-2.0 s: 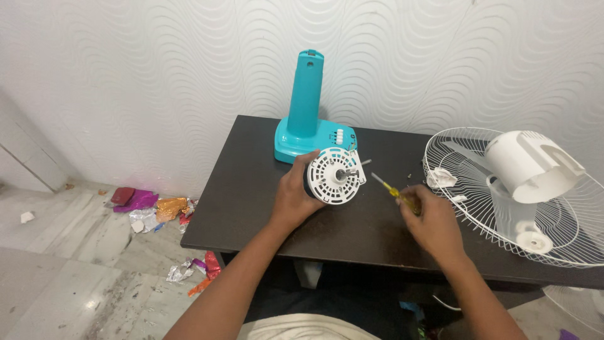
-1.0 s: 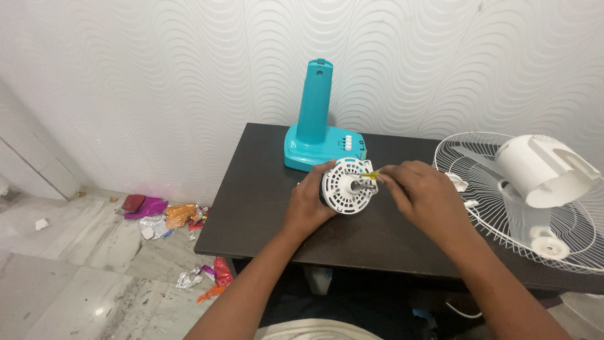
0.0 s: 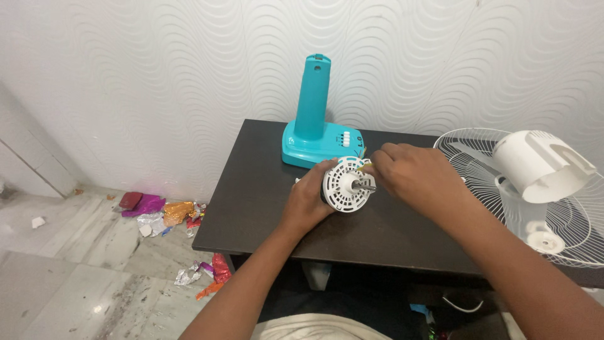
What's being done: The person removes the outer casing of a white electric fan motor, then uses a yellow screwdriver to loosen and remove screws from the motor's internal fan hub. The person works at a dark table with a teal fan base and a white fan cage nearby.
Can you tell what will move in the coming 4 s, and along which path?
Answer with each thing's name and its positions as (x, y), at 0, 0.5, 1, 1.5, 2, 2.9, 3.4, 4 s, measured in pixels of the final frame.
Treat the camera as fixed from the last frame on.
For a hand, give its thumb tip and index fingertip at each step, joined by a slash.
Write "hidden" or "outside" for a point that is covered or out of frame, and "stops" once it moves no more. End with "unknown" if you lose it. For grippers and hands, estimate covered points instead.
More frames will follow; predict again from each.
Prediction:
fan motor with white vented cover: (346, 185) (346, 185) (344, 182) (344, 181) (341, 179) (341, 178) (342, 176) (341, 171)
yellow screwdriver: (368, 168) (366, 168) (365, 164) (366, 162) (365, 159) (358, 159) (355, 157) (410, 198)
left hand: (347, 203)/(335, 161) (346, 203)/(333, 160) (345, 200)/(330, 157) (345, 199)/(329, 156) (344, 198)/(325, 154) (344, 197)/(324, 154) (345, 195)/(326, 152) (343, 192)/(322, 148)
right hand: (368, 172)/(385, 166) (373, 170)/(385, 165) (369, 171)/(389, 163) (367, 169)/(383, 156) (365, 168)/(382, 157) (362, 164)/(382, 156) (355, 166)/(372, 155) (406, 203)/(420, 210)

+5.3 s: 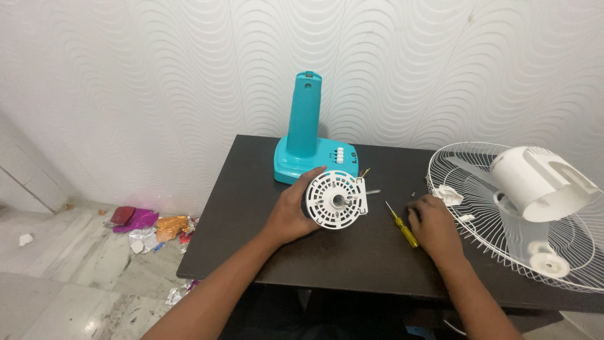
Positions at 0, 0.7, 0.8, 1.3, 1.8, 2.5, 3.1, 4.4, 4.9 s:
small metal screw: hidden (419, 193) (416, 187) (365, 197) (355, 195) (350, 196) (346, 195) hidden hidden
right hand: (411, 213)/(411, 207) (421, 194)/(421, 186) (419, 188)/(420, 181) (370, 202)/(370, 192) (360, 200)/(359, 191) (353, 203)/(354, 192) (349, 200)/(351, 190) (352, 199)/(351, 192) (350, 198)/(348, 182)

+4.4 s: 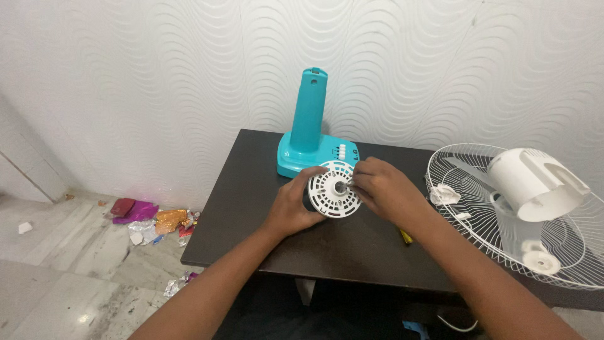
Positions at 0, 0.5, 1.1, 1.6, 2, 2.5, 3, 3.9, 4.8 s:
yellow screwdriver: (404, 233) (404, 233) (405, 206) (379, 184) (372, 182) (371, 182) (373, 185) stops
right hand: (354, 193)/(353, 186) (352, 191)/(351, 175) (406, 212)/(412, 205) (399, 195)/(385, 178) (398, 196)/(381, 179) (398, 193)/(377, 177) (384, 194)/(391, 186) (377, 194)/(382, 182) (378, 191)/(386, 185)

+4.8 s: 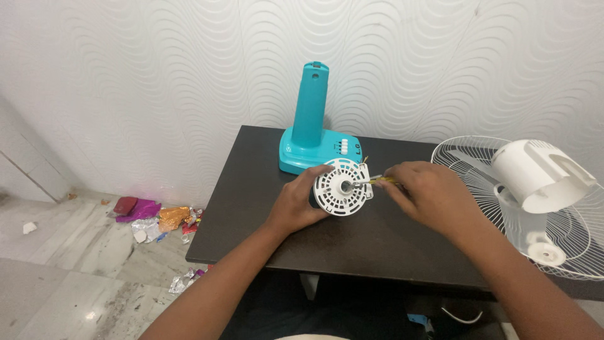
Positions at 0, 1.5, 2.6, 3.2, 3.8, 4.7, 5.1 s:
right hand: (382, 186)/(389, 179) (377, 188)/(397, 183) (390, 186)/(380, 172) (380, 187)/(374, 174) (382, 188)/(375, 174) (387, 184)/(385, 169) (384, 179)/(382, 166)

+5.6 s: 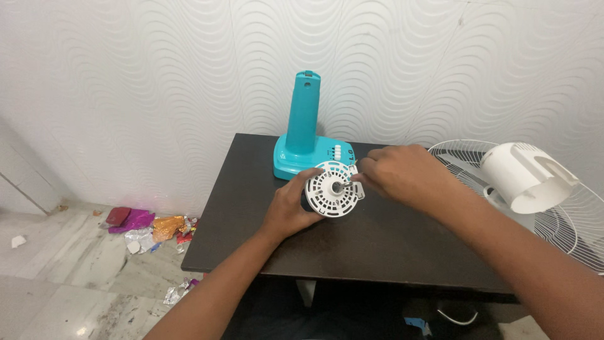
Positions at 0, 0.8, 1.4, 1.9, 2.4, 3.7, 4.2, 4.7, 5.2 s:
fan motor with white vented cover: (332, 190) (329, 185) (330, 183) (327, 181) (325, 179) (328, 181) (327, 181) (327, 181) (334, 193)
yellow screwdriver: (357, 178) (355, 172) (356, 166) (352, 167) (351, 162) (357, 168) (350, 167) (351, 169) (365, 186)
left hand: (330, 213)/(320, 168) (332, 210)/(316, 166) (331, 207)/(316, 163) (330, 206)/(314, 163) (329, 203)/(311, 161) (330, 205)/(315, 162) (330, 205)/(313, 162) (331, 204)/(313, 160) (334, 215)/(322, 173)
right hand: (358, 183)/(378, 174) (356, 174)/(379, 167) (362, 171)/(367, 159) (352, 174)/(358, 162) (353, 170)/(358, 156) (362, 173)/(360, 161) (353, 177)/(363, 164) (357, 176)/(354, 162) (387, 201)/(369, 187)

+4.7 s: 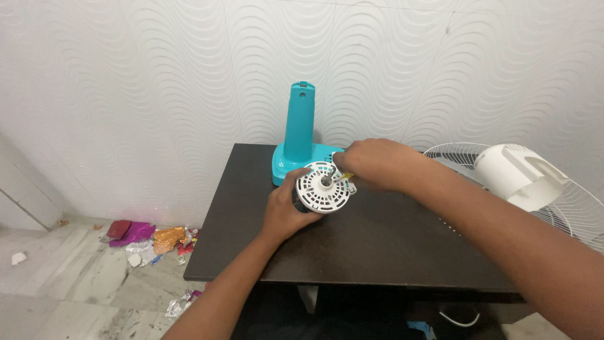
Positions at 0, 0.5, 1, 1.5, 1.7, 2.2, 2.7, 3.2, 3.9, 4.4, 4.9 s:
fan motor with white vented cover: (324, 188) (331, 199) (337, 220) (340, 220) (339, 220) (340, 220) (342, 218) (332, 203) (323, 190) (332, 200) (334, 206)
yellow screwdriver: (347, 176) (361, 192) (370, 231) (370, 232) (369, 229) (373, 230) (373, 228) (396, 220) (394, 226) (394, 226) hidden
small metal screw: (405, 194) (405, 194) (405, 194) (405, 194) (405, 194) (405, 194) (405, 194) (405, 194) (393, 183) (385, 175) (345, 194)
left hand: (328, 210)/(309, 168) (331, 221)/(319, 180) (326, 231)/(334, 195) (331, 229)/(338, 197) (332, 229)/(337, 198) (333, 232)/(337, 199) (334, 224)/(339, 196) (329, 224)/(315, 182) (326, 217)/(307, 165) (333, 223)/(319, 168) (335, 227)/(329, 175)
right hand: (353, 182)/(350, 169) (383, 206)/(365, 192) (371, 241)/(370, 228) (377, 230)/(375, 246) (375, 234)/(370, 237) (379, 241)/(376, 227) (378, 225)/(388, 239) (393, 225)/(401, 222) (411, 197)/(408, 195) (387, 179)/(384, 173) (349, 200)/(346, 192)

